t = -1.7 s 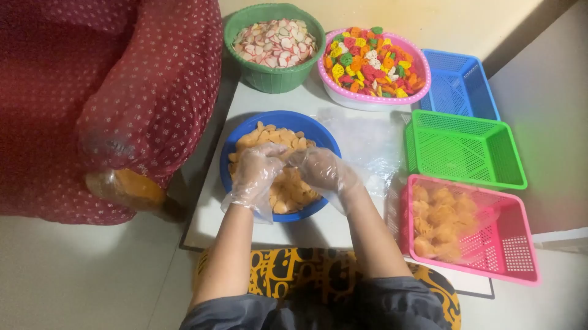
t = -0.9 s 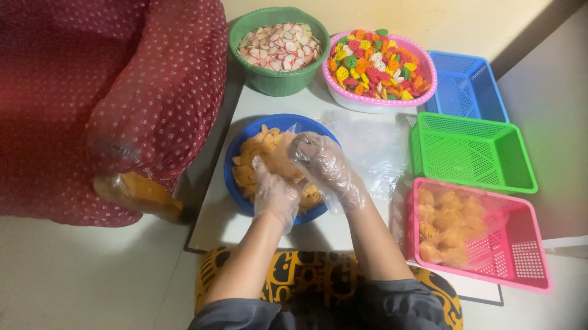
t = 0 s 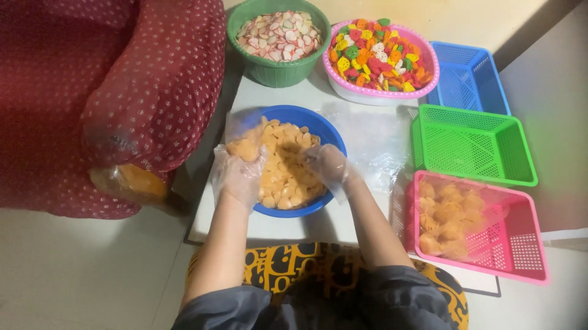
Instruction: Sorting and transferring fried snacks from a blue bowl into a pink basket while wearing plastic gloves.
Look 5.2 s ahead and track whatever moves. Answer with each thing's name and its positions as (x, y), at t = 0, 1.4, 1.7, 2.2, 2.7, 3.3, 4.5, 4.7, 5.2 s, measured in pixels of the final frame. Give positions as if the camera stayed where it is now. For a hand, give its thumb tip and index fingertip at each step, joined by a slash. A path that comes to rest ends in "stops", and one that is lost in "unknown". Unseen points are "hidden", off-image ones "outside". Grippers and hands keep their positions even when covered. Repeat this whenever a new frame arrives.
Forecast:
clear plastic bag of orange crackers: (244, 142) (268, 154) (277, 160) (256, 150) (242, 147) (257, 151) (263, 149) (252, 146) (257, 147)
left hand: (265, 148)/(235, 151) (282, 172)/(257, 155) (292, 179)/(265, 161) (276, 162)/(244, 154) (268, 159)/(232, 153) (279, 166)/(247, 155) (285, 166)/(252, 151) (272, 160)/(238, 149) (278, 160)/(244, 149)
right hand: (307, 165)/(298, 159) (315, 141)/(315, 125) (312, 135)/(309, 112) (305, 141)/(300, 130) (269, 186)/(265, 173) (318, 163)/(313, 153) (318, 145)/(309, 137) (315, 172)/(306, 166) (286, 182)/(288, 173)

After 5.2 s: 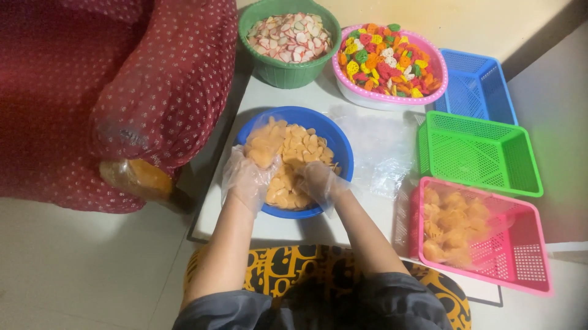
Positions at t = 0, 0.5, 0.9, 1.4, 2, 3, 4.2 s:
clear plastic bag of orange crackers: (264, 147) (272, 150) (284, 157) (273, 150) (269, 147) (270, 147) (282, 153)
left hand: (285, 161)/(250, 148) (288, 167)/(256, 151) (289, 162)/(275, 154) (295, 169)/(261, 156) (287, 164)/(255, 152) (291, 161)/(259, 150) (297, 172)/(269, 156)
right hand: (291, 182)/(294, 174) (311, 158)/(310, 156) (320, 133)/(320, 132) (316, 146)/(313, 140) (301, 187)/(308, 186) (320, 143)/(313, 139) (328, 137)/(322, 132)

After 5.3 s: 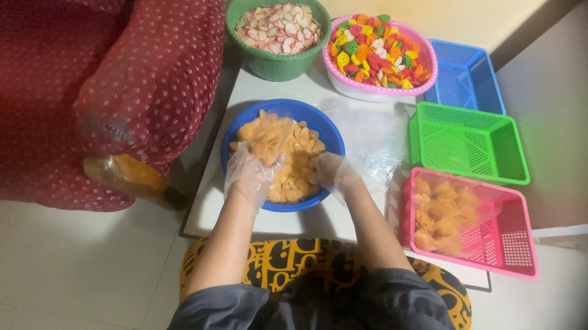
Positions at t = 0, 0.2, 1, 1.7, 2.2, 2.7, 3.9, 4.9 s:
clear plastic bag of orange crackers: (270, 144) (272, 144) (275, 145) (289, 150) (269, 141) (264, 140) (271, 143) (277, 145)
left hand: (287, 158)/(254, 149) (289, 160)/(255, 150) (291, 163)/(257, 151) (306, 171)/(275, 156) (291, 152)/(262, 151) (286, 151)/(257, 151) (290, 152)/(260, 150) (290, 160)/(263, 154)
right hand: (313, 175)/(320, 175) (316, 173)/(318, 172) (316, 175)/(317, 173) (308, 126)/(311, 114) (313, 164)/(309, 158) (308, 173)/(314, 167) (298, 189)/(296, 176) (307, 162)/(306, 159)

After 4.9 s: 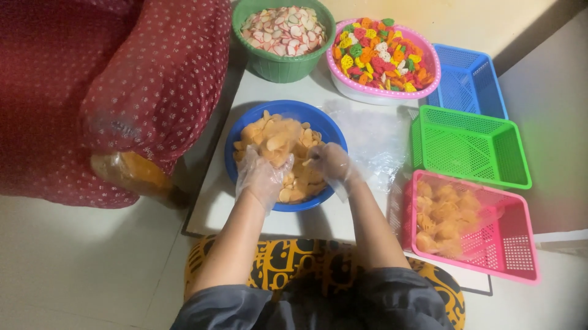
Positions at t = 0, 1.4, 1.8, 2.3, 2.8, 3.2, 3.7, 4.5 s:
clear plastic bag of orange crackers: (279, 145) (290, 158) (291, 156) (355, 176) (391, 164) (411, 153) (386, 150) (488, 248)
left hand: (292, 160)/(266, 154) (313, 171)/(284, 161) (262, 145)/(280, 146) (334, 154)/(332, 135) (370, 153)/(370, 147) (374, 135)/(370, 142) (368, 151)/(367, 157) (337, 134)/(346, 124)
right hand: (309, 163)/(308, 160) (323, 155)/(303, 148) (311, 145)/(311, 146) (367, 164)/(364, 166) (405, 152)/(401, 153) (422, 145)/(422, 142) (388, 147)/(386, 144) (405, 137)/(399, 134)

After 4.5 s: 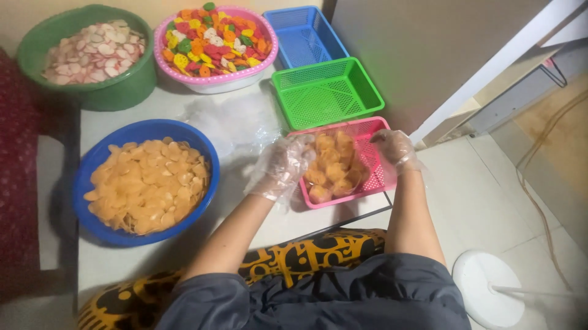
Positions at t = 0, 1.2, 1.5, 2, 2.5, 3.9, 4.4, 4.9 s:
clear plastic bag: hidden hidden hidden (319, 116) (275, 145) (284, 161) (282, 158) (231, 157)
left hand: (304, 144)/(314, 133) (279, 154)/(270, 149) (277, 152)/(271, 147) (284, 158)/(272, 150) (283, 155)/(275, 156) (288, 159)/(291, 156) (270, 161)/(282, 151) (226, 153)/(233, 139)
right hand: (377, 142)/(371, 140) (324, 167)/(333, 152) (340, 167)/(338, 163) (334, 138)/(335, 135) (299, 138)/(296, 135) (298, 148)/(293, 146) (293, 147)/(287, 141) (273, 182)/(272, 165)

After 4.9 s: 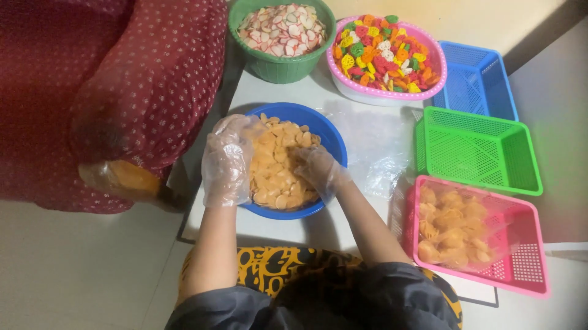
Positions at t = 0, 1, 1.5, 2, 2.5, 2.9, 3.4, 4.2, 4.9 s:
clear plastic bag: (254, 142) (286, 146) (288, 149) (264, 144) (271, 145) (294, 149) (285, 147) (292, 149) (278, 147)
left hand: (248, 138)/(257, 124) (275, 146)/(282, 138) (280, 155)/(288, 142) (237, 138)/(240, 138) (267, 144)/(272, 139) (277, 157)/(285, 140) (276, 144)/(276, 141) (266, 150)/(272, 141) (280, 152)/(275, 141)
right hand: (292, 171)/(291, 153) (295, 144)/(296, 131) (295, 147)/(287, 131) (292, 181)/(290, 176) (305, 170)/(305, 167) (307, 139)/(304, 130) (317, 142)/(312, 134) (311, 133)/(302, 131) (309, 159)/(311, 158)

